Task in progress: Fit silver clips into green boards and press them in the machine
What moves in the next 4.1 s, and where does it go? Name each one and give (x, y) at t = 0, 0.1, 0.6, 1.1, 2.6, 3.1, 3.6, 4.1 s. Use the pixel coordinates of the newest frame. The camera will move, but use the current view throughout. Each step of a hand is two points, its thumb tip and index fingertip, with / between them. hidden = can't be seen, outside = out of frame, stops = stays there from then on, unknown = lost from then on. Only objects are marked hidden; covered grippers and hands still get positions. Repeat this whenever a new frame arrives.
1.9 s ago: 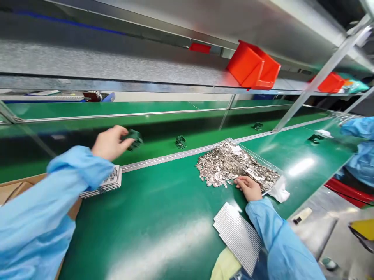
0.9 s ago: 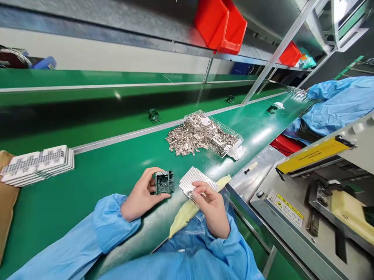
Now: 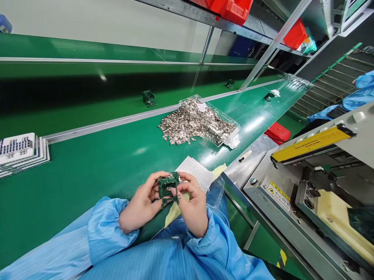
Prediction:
green board: (168, 188) (169, 188) (168, 190) (175, 197) (213, 174) (215, 177) (214, 177) (219, 185)
left hand: (172, 197)/(169, 177) (172, 198)/(169, 177) (167, 191)/(168, 178) (172, 199)/(174, 184) (207, 177)/(205, 165) (207, 180)/(208, 168) (207, 182)/(209, 169) (210, 186)/(212, 174)
right hand: (173, 189)/(174, 194) (173, 189)/(174, 194) (173, 192)/(177, 192) (177, 200)/(186, 201) (213, 188)/(209, 191) (214, 186)/(213, 185) (209, 180)/(209, 182) (211, 183)/(220, 185)

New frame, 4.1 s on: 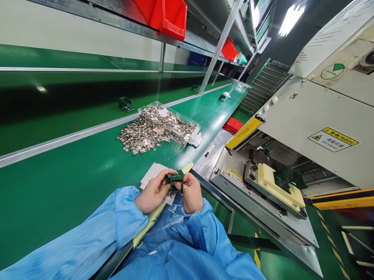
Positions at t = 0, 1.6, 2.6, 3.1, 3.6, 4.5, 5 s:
green board: (175, 182) (298, 184) (288, 170) stops
green board: (288, 178) (264, 200) (231, 186) (187, 170) (9, 115) (23, 93) (23, 93)
left hand: (174, 185)/(176, 173) (261, 207)/(254, 183) (228, 189)/(228, 176) (179, 175)/(178, 152) (53, 123)/(20, 114) (76, 130)/(80, 131) (104, 140)/(106, 143)
right hand: (174, 182)/(184, 182) (301, 190)/(316, 180) unknown

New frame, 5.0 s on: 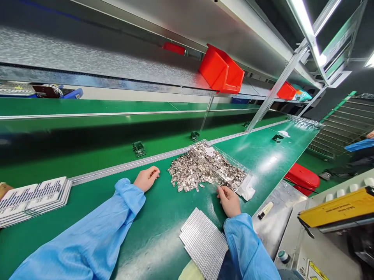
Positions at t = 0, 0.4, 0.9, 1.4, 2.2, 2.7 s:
left hand: (159, 172)/(159, 174) (157, 165)/(154, 163) (159, 159)/(155, 155) (161, 161)/(159, 157) (163, 166)/(163, 162) (163, 164)/(163, 162)
right hand: (218, 186)/(217, 193) (217, 187)/(216, 194) (216, 187)/(216, 194) (216, 187)/(216, 194) (215, 188)/(214, 192) (201, 187)/(201, 186)

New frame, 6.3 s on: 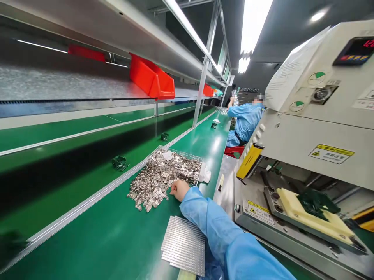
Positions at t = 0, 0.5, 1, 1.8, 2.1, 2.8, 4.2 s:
green board: hidden (129, 251) (129, 251) (172, 257) (175, 261) (174, 266) (187, 232)
stack of silver gridded sheets: (184, 244) (184, 244) (184, 244) (184, 244) (184, 244) (184, 244) (199, 249)
small silver clip: (172, 189) (187, 196) (201, 220) (188, 255) hidden hidden hidden
right hand: (171, 194)/(171, 193) (186, 200)/(185, 196) (202, 220)/(199, 220) (188, 254)/(187, 257) (182, 262)/(181, 264) (179, 263)/(184, 260) (210, 243)/(205, 241)

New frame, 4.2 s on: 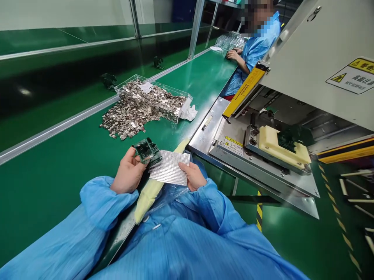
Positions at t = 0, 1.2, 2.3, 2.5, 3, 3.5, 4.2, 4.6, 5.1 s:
green board: (148, 151) (90, 133) (153, 149) (153, 147) (156, 148) (155, 149) (153, 152) stops
stack of silver gridded sheets: (169, 167) (143, 151) (162, 166) (162, 164) (163, 164) (163, 165) (153, 162) stops
left hand: (155, 159)/(147, 149) (108, 138)/(99, 135) (160, 154)/(154, 145) (161, 152)/(155, 144) (161, 153)/(156, 144) (161, 153)/(156, 145) (158, 154)/(152, 145) (155, 153)/(151, 145) (153, 155)/(151, 145)
right hand: (179, 163)/(177, 163) (156, 156)/(152, 153) (173, 174)/(170, 181) (176, 172)/(171, 178) (175, 172)/(173, 182) (178, 172)/(176, 179) (179, 159)/(176, 157) (159, 155)/(160, 156) (155, 154)/(158, 157)

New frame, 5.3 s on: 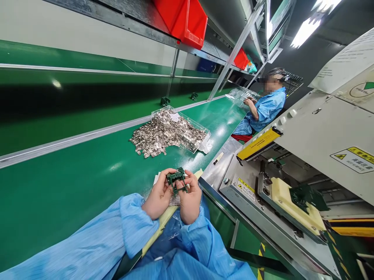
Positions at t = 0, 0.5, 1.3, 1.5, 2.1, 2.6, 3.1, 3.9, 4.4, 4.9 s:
green board: (306, 198) (306, 198) (318, 196) (286, 211) (244, 210) (236, 204) (199, 155) (86, 106) (98, 107) (98, 107)
green board: (177, 180) (200, 205) (359, 238) (326, 205) (309, 196) (309, 196) (309, 196) hidden hidden hidden
left hand: (175, 184)/(175, 172) (196, 211)/(198, 188) (328, 210)/(311, 179) (290, 225)/(278, 194) (238, 214)/(235, 196) (234, 212)/(233, 194) (180, 163)/(179, 143) (100, 117)/(82, 106) unknown
right hand: (177, 181)/(180, 186) (204, 231)/(210, 190) (362, 247)/outside (326, 214)/(341, 205) (355, 267)/(345, 261) unknown

